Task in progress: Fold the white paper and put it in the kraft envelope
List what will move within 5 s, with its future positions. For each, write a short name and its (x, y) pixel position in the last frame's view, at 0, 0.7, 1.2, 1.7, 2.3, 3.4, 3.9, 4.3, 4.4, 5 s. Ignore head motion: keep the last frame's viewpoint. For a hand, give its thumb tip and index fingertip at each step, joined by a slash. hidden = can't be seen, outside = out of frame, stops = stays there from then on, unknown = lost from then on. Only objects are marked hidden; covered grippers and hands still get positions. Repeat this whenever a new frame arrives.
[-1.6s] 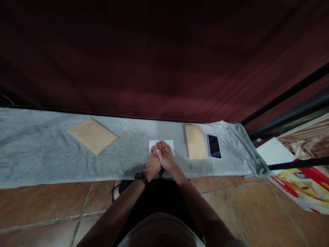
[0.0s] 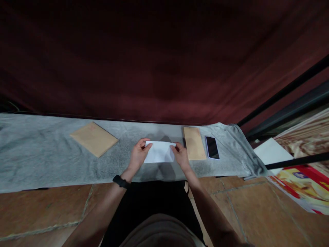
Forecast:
folded white paper: (160, 152) (161, 154) (161, 154) (161, 154) (161, 154) (161, 154) (161, 154) (161, 155) (160, 155) (162, 159)
left hand: (152, 145)/(150, 142) (156, 161)/(159, 150) (153, 159)/(151, 149) (159, 169)/(162, 158) (155, 156)/(154, 147) (163, 168)/(165, 157) (162, 164)/(161, 154) (156, 152)/(157, 146) (156, 151)/(157, 148) (149, 168)/(157, 164)
right hand: (171, 147)/(171, 147) (158, 160)/(158, 151) (165, 160)/(168, 150) (159, 161)/(159, 152) (167, 158)/(169, 149) (166, 168)/(165, 158) (167, 172)/(167, 161) (167, 171)/(167, 160) (167, 171)/(166, 161) (172, 158)/(170, 156)

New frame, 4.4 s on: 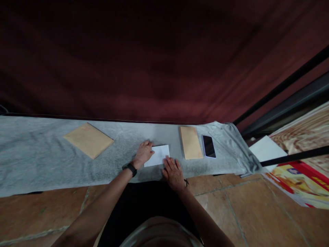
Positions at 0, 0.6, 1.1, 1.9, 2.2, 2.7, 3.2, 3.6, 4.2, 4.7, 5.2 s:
folded white paper: (157, 155) (158, 159) (159, 158) (161, 157) (161, 157) (161, 157) (160, 157) (160, 156) (157, 161) (157, 164) (161, 160)
kraft envelope: (89, 140) (89, 140) (87, 139) (132, 169) (138, 171) (136, 183) (119, 180) (113, 175) (117, 174) (123, 172) (139, 168)
left hand: (152, 151)/(154, 148) (145, 168)/(153, 164) (102, 154)/(102, 151) (142, 184)/(145, 161) (141, 180)/(149, 160) (145, 186)/(150, 170) (131, 183)/(129, 162) (123, 179)/(124, 157) (126, 179)/(125, 157) (130, 180)/(132, 157) (143, 176)/(147, 154)
right hand: (164, 171)/(163, 161) (169, 157)/(167, 156) (171, 159)/(170, 153) (158, 173)/(153, 169) (165, 171)/(159, 168) (160, 176)/(160, 169) (170, 160)/(175, 153) (169, 159)/(172, 156) (167, 161)/(167, 161) (167, 166)/(167, 169) (160, 165)/(156, 170)

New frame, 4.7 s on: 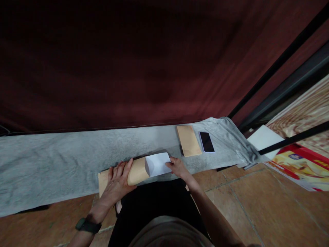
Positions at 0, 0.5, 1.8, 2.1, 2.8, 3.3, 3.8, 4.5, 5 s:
kraft envelope: (124, 176) (139, 170) (150, 150) (150, 153) stops
left hand: (132, 183)/(131, 161) (144, 178)/(146, 156) (153, 167)/(150, 162) (143, 168)/(141, 161) (159, 146)/(160, 139) (158, 162)/(161, 152) (154, 179)/(158, 169) (150, 175)/(156, 169) (148, 170)/(150, 163)
right hand: (167, 165)/(167, 168) (159, 165)/(157, 170) (161, 163)/(161, 160) (163, 166)/(158, 161) (160, 169)/(155, 163) (160, 170)/(155, 163) (156, 165)/(151, 158) (157, 162)/(153, 154) (152, 182)/(149, 171)

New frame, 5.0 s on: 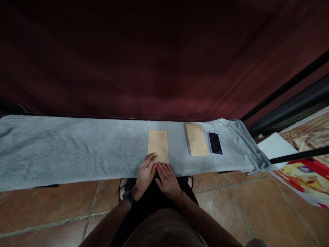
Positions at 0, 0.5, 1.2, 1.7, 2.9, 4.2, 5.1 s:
kraft envelope: (158, 148) (158, 149) (167, 143) (161, 148) stops
left hand: (155, 165)/(158, 158) (150, 164)/(149, 158) (162, 156)/(160, 151) (157, 162)/(156, 154) (167, 149)/(170, 141) (166, 179)/(171, 165) (166, 166)/(169, 156)
right hand: (158, 177)/(157, 165) (165, 175)/(163, 165) (168, 160)/(164, 159) (167, 165)/(163, 168) (165, 170)/(163, 160) (159, 142)/(160, 133) (169, 176)/(167, 163)

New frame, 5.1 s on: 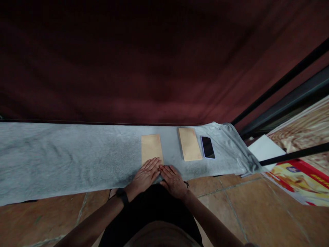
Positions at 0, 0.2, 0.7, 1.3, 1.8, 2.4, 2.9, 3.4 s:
kraft envelope: (152, 152) (152, 152) (152, 152) (152, 152) (152, 152) (152, 153) (152, 138) (157, 156)
left hand: (158, 173)/(161, 162) (160, 158)/(162, 148) (161, 150)/(161, 142) (157, 183)/(161, 170) (157, 186)/(160, 172) (153, 173)/(159, 167) (150, 155)/(149, 156) (154, 175)/(154, 176)
right hand: (160, 184)/(158, 171) (160, 182)/(158, 170) (161, 180)/(158, 170) (164, 178)/(159, 171) (163, 179)/(159, 172) (165, 168)/(162, 165) (168, 163)/(164, 158) (158, 182)/(157, 170)

